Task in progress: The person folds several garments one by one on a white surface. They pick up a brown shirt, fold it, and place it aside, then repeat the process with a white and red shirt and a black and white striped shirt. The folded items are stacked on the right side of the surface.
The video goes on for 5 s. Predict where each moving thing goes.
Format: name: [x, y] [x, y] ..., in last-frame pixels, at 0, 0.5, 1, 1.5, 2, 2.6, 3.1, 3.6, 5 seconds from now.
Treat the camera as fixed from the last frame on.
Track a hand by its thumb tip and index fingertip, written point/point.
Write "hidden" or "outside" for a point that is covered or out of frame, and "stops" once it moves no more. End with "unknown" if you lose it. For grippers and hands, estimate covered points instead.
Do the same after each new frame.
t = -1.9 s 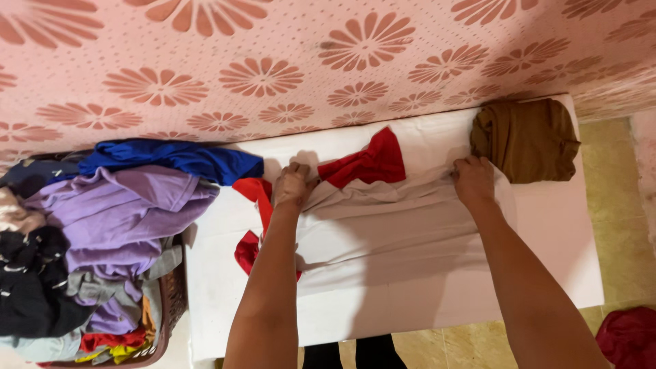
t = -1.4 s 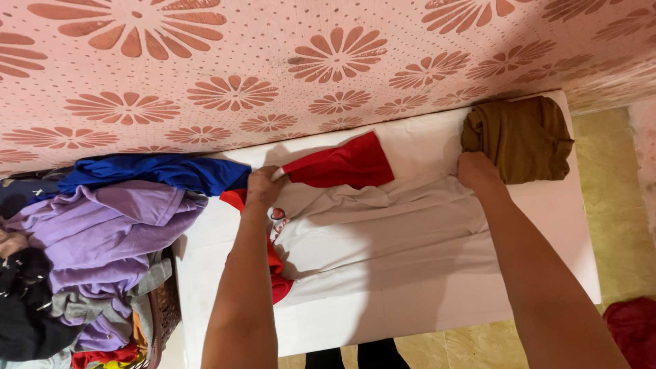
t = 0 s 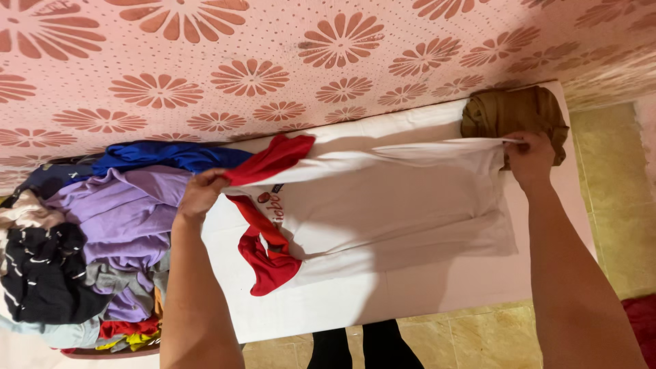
white shirt with red sleeves: [369, 205] [372, 221] [374, 228] [376, 242] [378, 242] [379, 243] [372, 247] [359, 248] [305, 273]
left hand: [226, 182]/[228, 173] [245, 241]/[242, 233] [245, 256]/[243, 247] [252, 277]/[248, 273] [268, 263]/[255, 252] [264, 262]/[262, 257] [255, 289]/[255, 286] [245, 297]/[245, 291] [240, 314]/[240, 306]
right hand: [508, 146]/[509, 139] [505, 194]/[507, 189] [506, 205]/[511, 199] [513, 223]/[519, 219] [510, 227]/[514, 222] [509, 224]/[519, 218] [502, 229]/[515, 222] [410, 192]/[414, 184] [234, 244]/[234, 232]

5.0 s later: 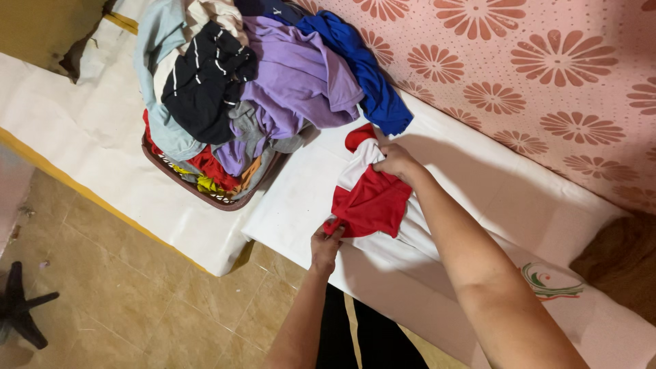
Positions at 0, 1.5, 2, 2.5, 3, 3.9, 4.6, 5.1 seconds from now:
white shirt with red sleeves: [420, 236] [471, 239] [467, 245] [463, 247] [389, 206] [418, 201] [435, 212] [432, 216]
left hand: [342, 228]/[340, 222] [480, 292]/[491, 279] [429, 249]/[412, 233] [422, 252]/[418, 246] [342, 212]/[340, 208] [412, 247]/[417, 237] [461, 267]/[471, 266] [437, 253]/[431, 255]
right hand: [374, 169]/[375, 159] [543, 207]/[534, 199] [467, 199]/[470, 187] [447, 203]/[443, 189] [374, 165]/[373, 150] [450, 173]/[438, 167] [488, 211]/[494, 197] [471, 204]/[471, 186]

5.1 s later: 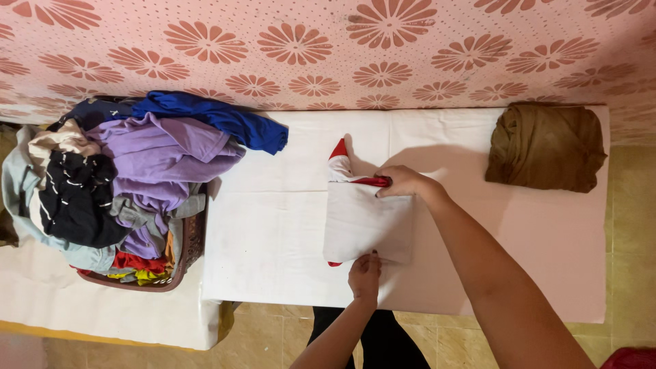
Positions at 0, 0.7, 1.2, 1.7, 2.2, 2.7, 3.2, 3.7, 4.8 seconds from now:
white shirt with red sleeves: [366, 217] [368, 220] [389, 201] [517, 204] [543, 208] [543, 209] [525, 192] stops
cream and black striped shirt with lettering: [72, 190] [72, 190] [72, 190] [72, 190] [72, 190] [72, 190] [72, 190] [72, 190] [97, 179]
left hand: [375, 254]/[374, 257] [371, 251]/[372, 253] [385, 231]/[372, 218] [516, 218]/[499, 195] [559, 224]/[544, 204] [531, 231]/[524, 223] [446, 200]/[443, 195] [318, 206]/[317, 199] [113, 224]/[69, 211]
right hand: [380, 197]/[377, 179] [378, 204]/[379, 191] [422, 197]/[421, 189] [588, 227]/[585, 213] [619, 225]/[620, 223] [620, 218]/[654, 208] [463, 189]/[467, 178] [326, 198]/[324, 188] [145, 193]/[139, 186]

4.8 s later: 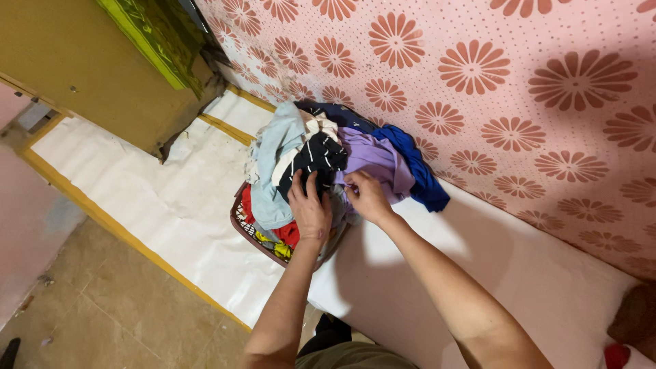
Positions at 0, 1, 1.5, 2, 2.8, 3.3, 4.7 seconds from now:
cream and black striped shirt with lettering: [313, 159] [320, 173] [320, 167] [327, 155] [436, 224] [453, 240] [471, 260]
left hand: [325, 196]/[315, 173] [306, 178]/[294, 161] [308, 167]/[303, 156] [313, 184]/[316, 163] [412, 219]/[414, 210] [425, 253]/[427, 235] [431, 221]/[434, 213]
right hand: [347, 187]/[346, 181] [323, 176]/[326, 154] [344, 182]/[343, 174] [371, 172]/[367, 169] [514, 242]/[516, 232] [531, 276]/[532, 268] [573, 312]/[578, 299]

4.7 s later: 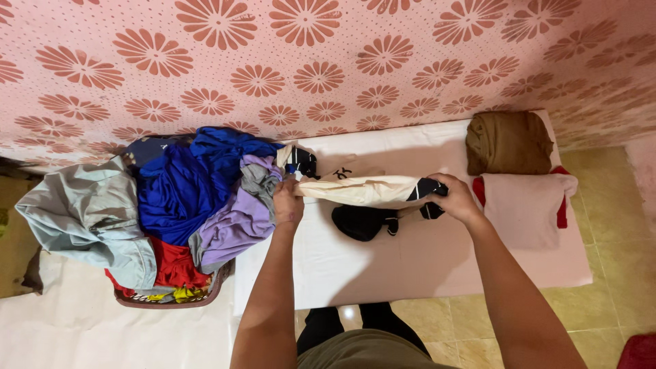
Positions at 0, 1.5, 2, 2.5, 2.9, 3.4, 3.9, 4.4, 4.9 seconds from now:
cream and black striped shirt with lettering: [364, 193] [350, 204] [360, 196] [341, 191] [338, 199] [357, 224] [364, 222] [358, 217] [359, 217]
left hand: [298, 190]/[297, 181] [304, 204]/[310, 201] [285, 199]/[285, 191] [282, 214]/[280, 216] [291, 234]/[288, 231] [294, 284]/[296, 284] [293, 232]/[288, 246] [309, 183]/[300, 184] [312, 179]/[309, 178]
right hand: [427, 197]/[426, 183] [414, 197]/[406, 197] [474, 188]/[473, 185] [428, 206]/[431, 206] [419, 207]/[422, 207] [454, 244]/[457, 233] [441, 230]/[451, 224] [399, 173]/[400, 169] [398, 183]/[396, 184]

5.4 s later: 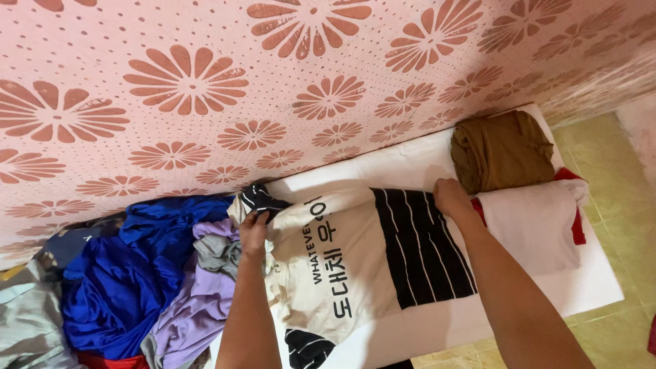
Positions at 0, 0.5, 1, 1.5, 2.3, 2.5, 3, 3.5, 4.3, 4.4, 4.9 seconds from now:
cream and black striped shirt with lettering: [354, 256] [357, 257] [357, 252] [359, 253] [361, 241] [362, 238] [360, 240] [357, 264] stops
left hand: [265, 214]/[265, 212] [263, 216]/[265, 214] [259, 212]/[257, 207] [266, 215]/[267, 211] [263, 197]/[257, 194] [255, 186]/[249, 184] [257, 218]/[247, 207] [283, 298]/[275, 289] outside/[299, 367] outside/[307, 367] outside/[311, 365]
right hand: [439, 185]/[439, 187] [415, 199]/[415, 194] [419, 177]/[420, 175] [423, 175]/[425, 172] [429, 158]/[430, 152] [430, 148]/[428, 142] [443, 175]/[444, 163] [441, 256]/[444, 243] [461, 320]/[473, 305] stops

